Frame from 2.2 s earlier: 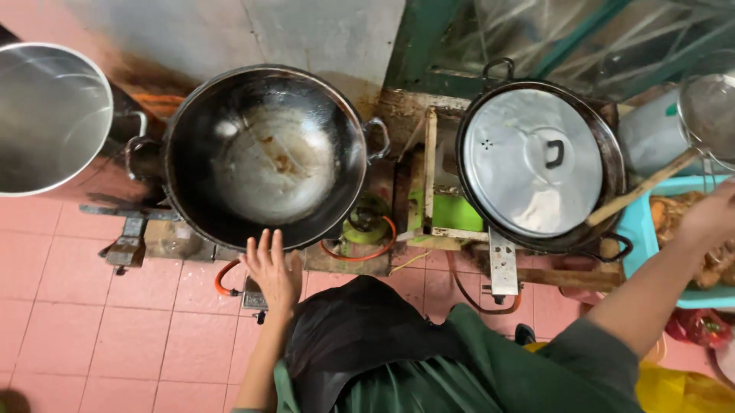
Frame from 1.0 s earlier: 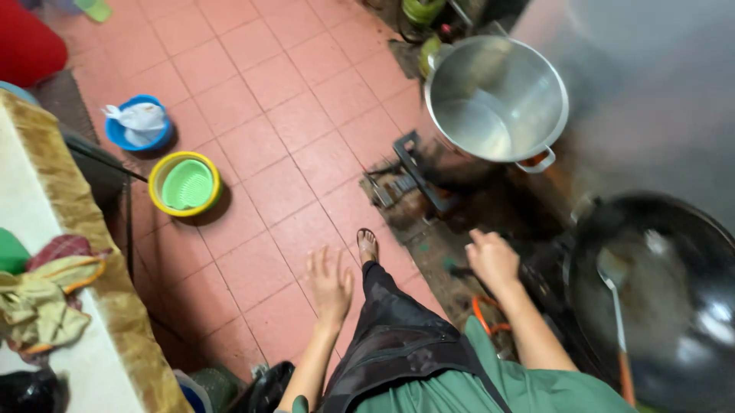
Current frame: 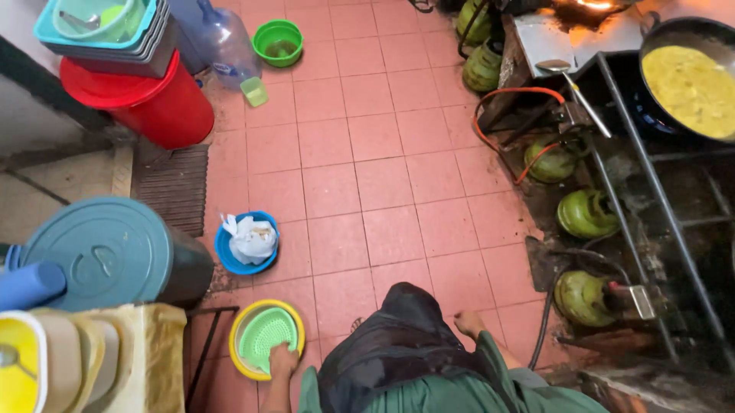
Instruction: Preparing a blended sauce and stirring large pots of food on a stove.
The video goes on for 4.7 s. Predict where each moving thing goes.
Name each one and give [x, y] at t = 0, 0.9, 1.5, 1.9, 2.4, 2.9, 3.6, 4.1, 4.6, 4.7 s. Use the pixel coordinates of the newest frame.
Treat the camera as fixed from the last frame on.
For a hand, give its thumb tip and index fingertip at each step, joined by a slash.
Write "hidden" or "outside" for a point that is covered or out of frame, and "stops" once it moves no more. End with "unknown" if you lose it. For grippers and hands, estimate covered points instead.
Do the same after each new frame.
left hand: [297, 346]/[289, 337] [279, 93]/[273, 92] outside outside outside outside outside outside outside outside
right hand: [454, 319]/[454, 316] [351, 20]/[351, 21] outside outside outside outside outside outside outside outside

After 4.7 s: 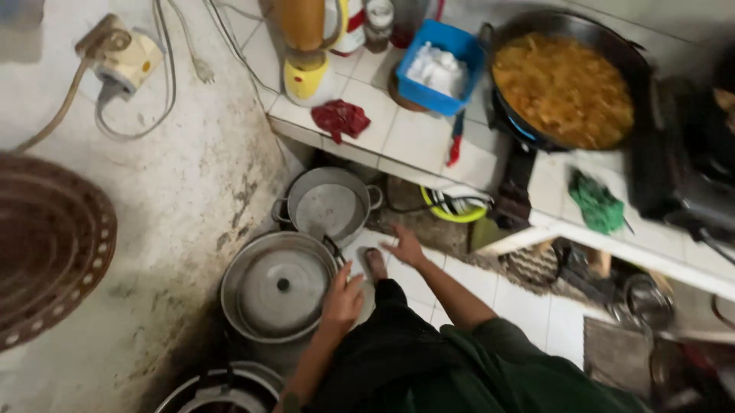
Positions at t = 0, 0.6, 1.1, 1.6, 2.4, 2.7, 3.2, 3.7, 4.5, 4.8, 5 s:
left hand: [363, 293]/[362, 276] [343, 232]/[332, 223] [335, 224]/[323, 213] [333, 233]/[321, 221] [323, 203]/[307, 187] [292, 55]/[272, 15] outside outside outside outside outside
right hand: [382, 244]/[389, 222] [305, 86]/[335, 64] [299, 78]/[324, 46] [302, 80]/[328, 51] [302, 82]/[330, 53] [304, 79]/[327, 50] [304, 76]/[328, 45] [304, 78]/[329, 46] [305, 71]/[324, 44] [329, 90]/[349, 65] [353, 107]/[359, 96]

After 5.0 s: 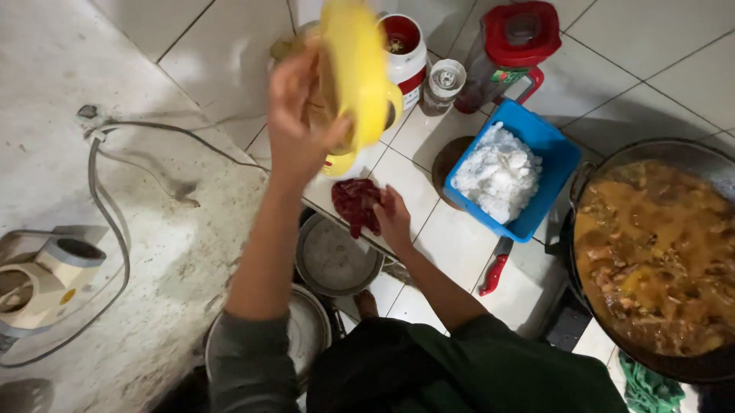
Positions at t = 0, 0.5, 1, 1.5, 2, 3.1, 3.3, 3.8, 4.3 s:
yellow blender lid: [350, 71] [391, 235] [417, 228] stops
left hand: [357, 122]/[319, 72] [368, 235]/[379, 223] [364, 276]/[361, 270] outside outside outside outside outside outside
right hand: [376, 205]/[387, 188] [414, 245]/[405, 241] [421, 254]/[432, 246] outside outside outside outside outside outside

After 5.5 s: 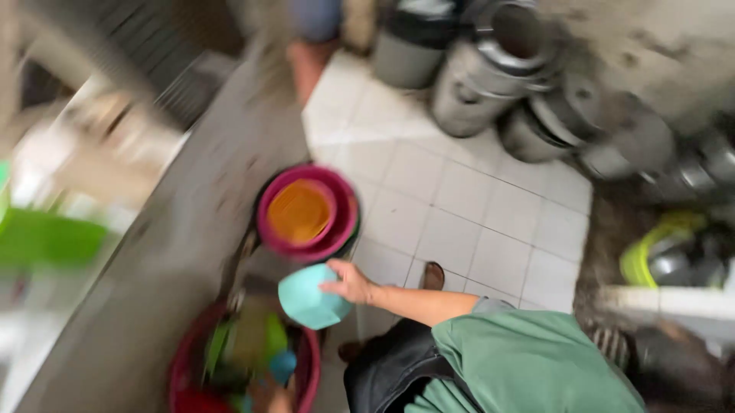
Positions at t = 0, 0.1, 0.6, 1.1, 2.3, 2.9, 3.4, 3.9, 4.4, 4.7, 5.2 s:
square mint-green plastic bowl: [314, 295] [361, 273] [591, 198] [676, 110] outside outside outside outside outside outside outside
left hand: [296, 368]/[266, 358] [306, 338]/[282, 327] [530, 200]/[519, 192] [623, 114]/[608, 115] [712, 49]/[690, 58] outside outside outside outside outside outside
right hand: [324, 283]/[326, 277] [363, 278]/[363, 265] [556, 239]/[556, 234] [623, 150]/[627, 146] outside outside outside outside outside outside outside

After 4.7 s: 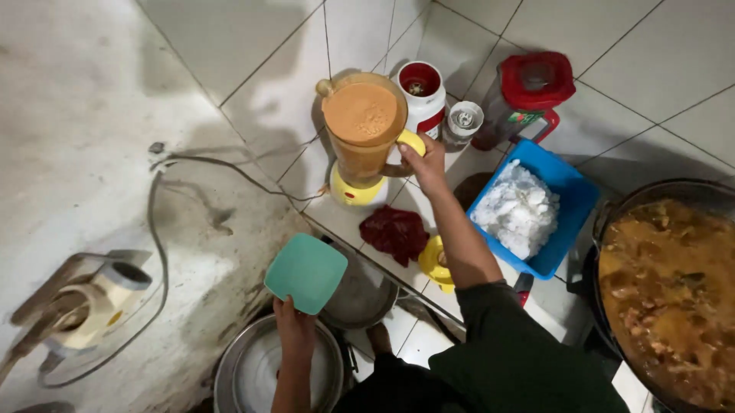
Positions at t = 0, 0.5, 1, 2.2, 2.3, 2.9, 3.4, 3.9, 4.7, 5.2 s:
clear blender jar with yellow handle: [364, 128] [368, 131] [383, 127] [300, 321] [296, 325] [296, 331] [302, 317] [298, 322] [300, 320] [321, 300]
square mint-green plastic bowl: [305, 273] [307, 252] [300, 249] [228, 367] [231, 366] [245, 357] [252, 344] [251, 341] [258, 328] [261, 316]
left hand: [290, 298]/[286, 286] [289, 278]/[285, 265] [286, 276]/[274, 261] [244, 399]/[203, 390] [247, 398]/[207, 387] [258, 387]/[223, 378] [265, 373]/[230, 365] [266, 371]/[233, 360] [274, 358]/[240, 349] [274, 349]/[241, 342]
right hand: [399, 147]/[403, 148] [406, 151]/[410, 158] [428, 148]/[430, 151] [338, 317]/[352, 308] [334, 322]/[345, 315] [326, 328]/[346, 322] [332, 316]/[350, 305] [325, 324]/[344, 311] [323, 325]/[337, 306] [357, 304]/[368, 294]

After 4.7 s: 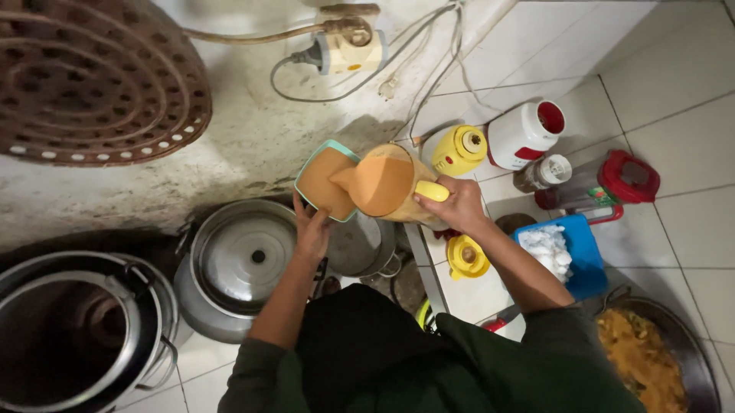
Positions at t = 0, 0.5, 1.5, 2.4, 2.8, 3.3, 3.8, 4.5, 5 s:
clear blender jar with yellow handle: [392, 186] [403, 190] [437, 216] [421, 220] [398, 221] [424, 217] [590, 189] [563, 134] [514, 101]
square mint-green plastic bowl: [328, 180] [343, 171] [418, 162] [367, 177] [323, 194] [341, 206] [475, 188] [499, 186] [503, 154]
dark red cloth: [444, 233] [444, 233] [444, 233] [444, 233] [444, 233] [444, 233] [444, 233] [444, 233] [450, 193]
left hand: [327, 208]/[298, 185] [331, 202]/[301, 182] [373, 196]/[356, 173] [342, 203]/[315, 179] [304, 218]/[280, 195] [300, 233]/[278, 199] [418, 219]/[412, 196] [475, 205]/[462, 188] [445, 204]/[440, 191]
right hand: [418, 196]/[433, 193] [434, 209]/[444, 209] [460, 249]/[468, 251] [451, 249]/[457, 249] [432, 248]/[440, 245] [461, 257]/[459, 259] [603, 241]/[594, 247] [581, 177]/[576, 179] [528, 139]/[522, 145]

